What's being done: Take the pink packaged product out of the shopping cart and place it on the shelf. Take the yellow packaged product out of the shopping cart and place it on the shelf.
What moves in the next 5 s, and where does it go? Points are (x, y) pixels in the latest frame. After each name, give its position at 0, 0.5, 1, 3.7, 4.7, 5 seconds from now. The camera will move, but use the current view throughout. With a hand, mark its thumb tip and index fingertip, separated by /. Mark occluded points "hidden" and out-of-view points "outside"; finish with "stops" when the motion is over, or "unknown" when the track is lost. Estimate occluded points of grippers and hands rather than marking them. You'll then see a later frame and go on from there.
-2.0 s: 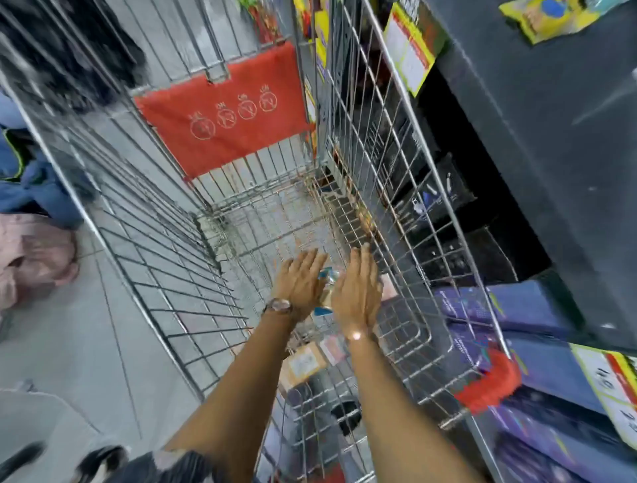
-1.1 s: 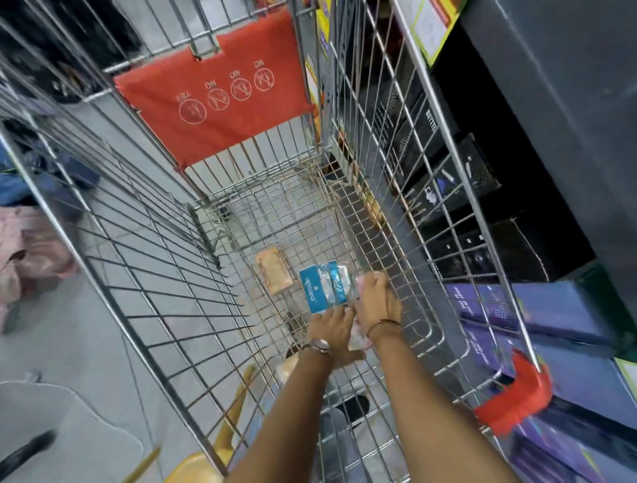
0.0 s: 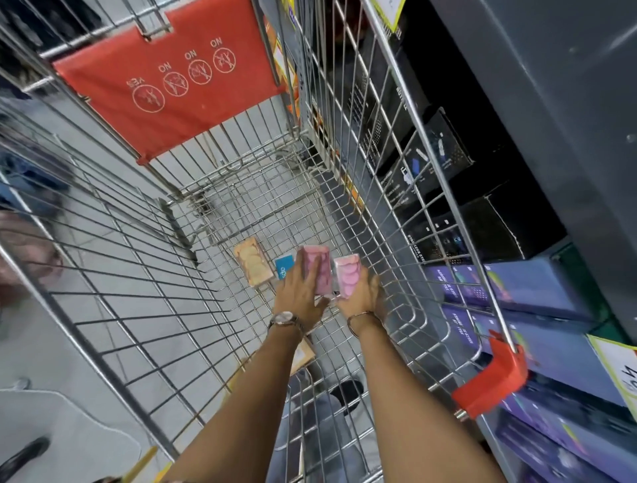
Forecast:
pink packaged product: (346, 274) (355, 245) hidden hidden hidden hidden
pink packaged product: (317, 269) (312, 246) hidden hidden hidden hidden
yellow packaged product: (253, 262) (253, 262) (253, 262) (258, 259) (260, 242) (256, 238)
yellow packaged product: (302, 355) (302, 355) (302, 355) (292, 300) (319, 238) (320, 235)
left hand: (330, 295)/(315, 252) (315, 263)/(308, 228) (501, 59)/outside (265, 283)/(260, 233) (283, 259)/(267, 226) (272, 252)/(264, 224)
right hand: (335, 302)/(361, 268) (343, 260)/(360, 237) outside (302, 300)/(298, 278) (313, 263)/(325, 235) (310, 252)/(325, 233)

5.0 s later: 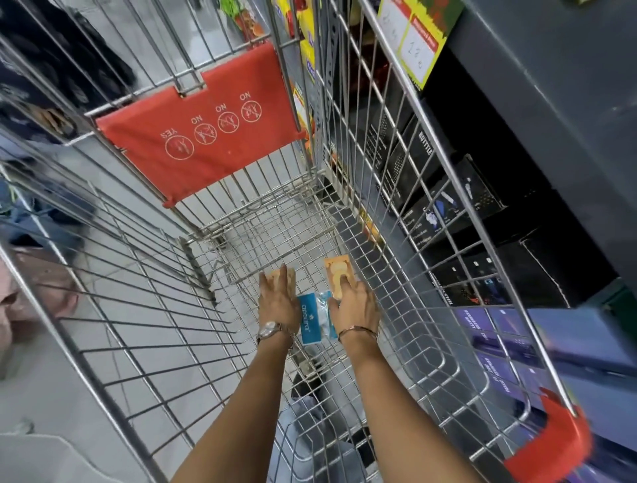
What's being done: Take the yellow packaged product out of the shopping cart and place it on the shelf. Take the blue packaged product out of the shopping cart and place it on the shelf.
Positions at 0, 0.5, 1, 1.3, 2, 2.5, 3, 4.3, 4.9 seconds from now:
yellow packaged product: (276, 278) (292, 227) hidden hidden outside outside outside stops
yellow packaged product: (340, 275) (361, 232) hidden hidden outside outside outside stops
blue packaged product: (312, 318) (312, 318) (312, 318) hidden hidden hidden hidden (289, 311) (306, 313)
blue packaged product: (327, 313) (327, 313) (327, 313) (327, 313) (327, 313) (327, 313) (327, 313) (329, 313) (359, 309)
left hand: (291, 291)/(283, 263) (312, 226)/(278, 208) outside unknown
right hand: (330, 292)/(345, 271) (347, 262)/(362, 230) outside unknown

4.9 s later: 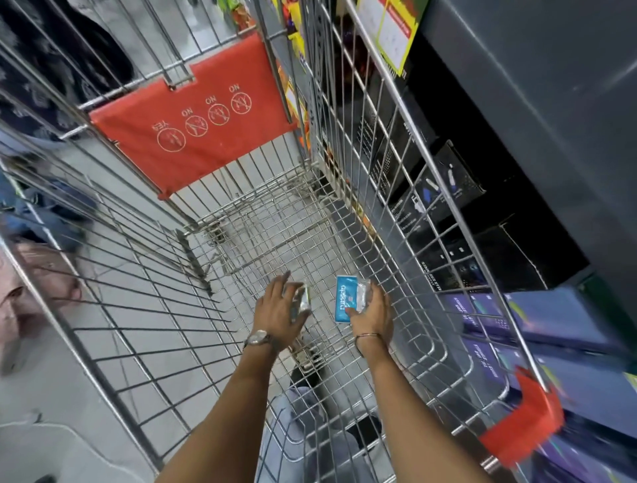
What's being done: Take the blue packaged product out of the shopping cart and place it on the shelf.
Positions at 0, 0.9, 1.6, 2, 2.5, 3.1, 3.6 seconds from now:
blue packaged product: (300, 302) (299, 300) (322, 253) hidden hidden outside outside
blue packaged product: (351, 298) (358, 290) (394, 258) hidden hidden hidden hidden
left hand: (310, 309)/(298, 278) (312, 321)/(300, 276) (342, 284)/(322, 220) outside unknown
right hand: (348, 312)/(370, 285) (346, 306)/(371, 287) (387, 281)/(409, 255) outside outside outside outside

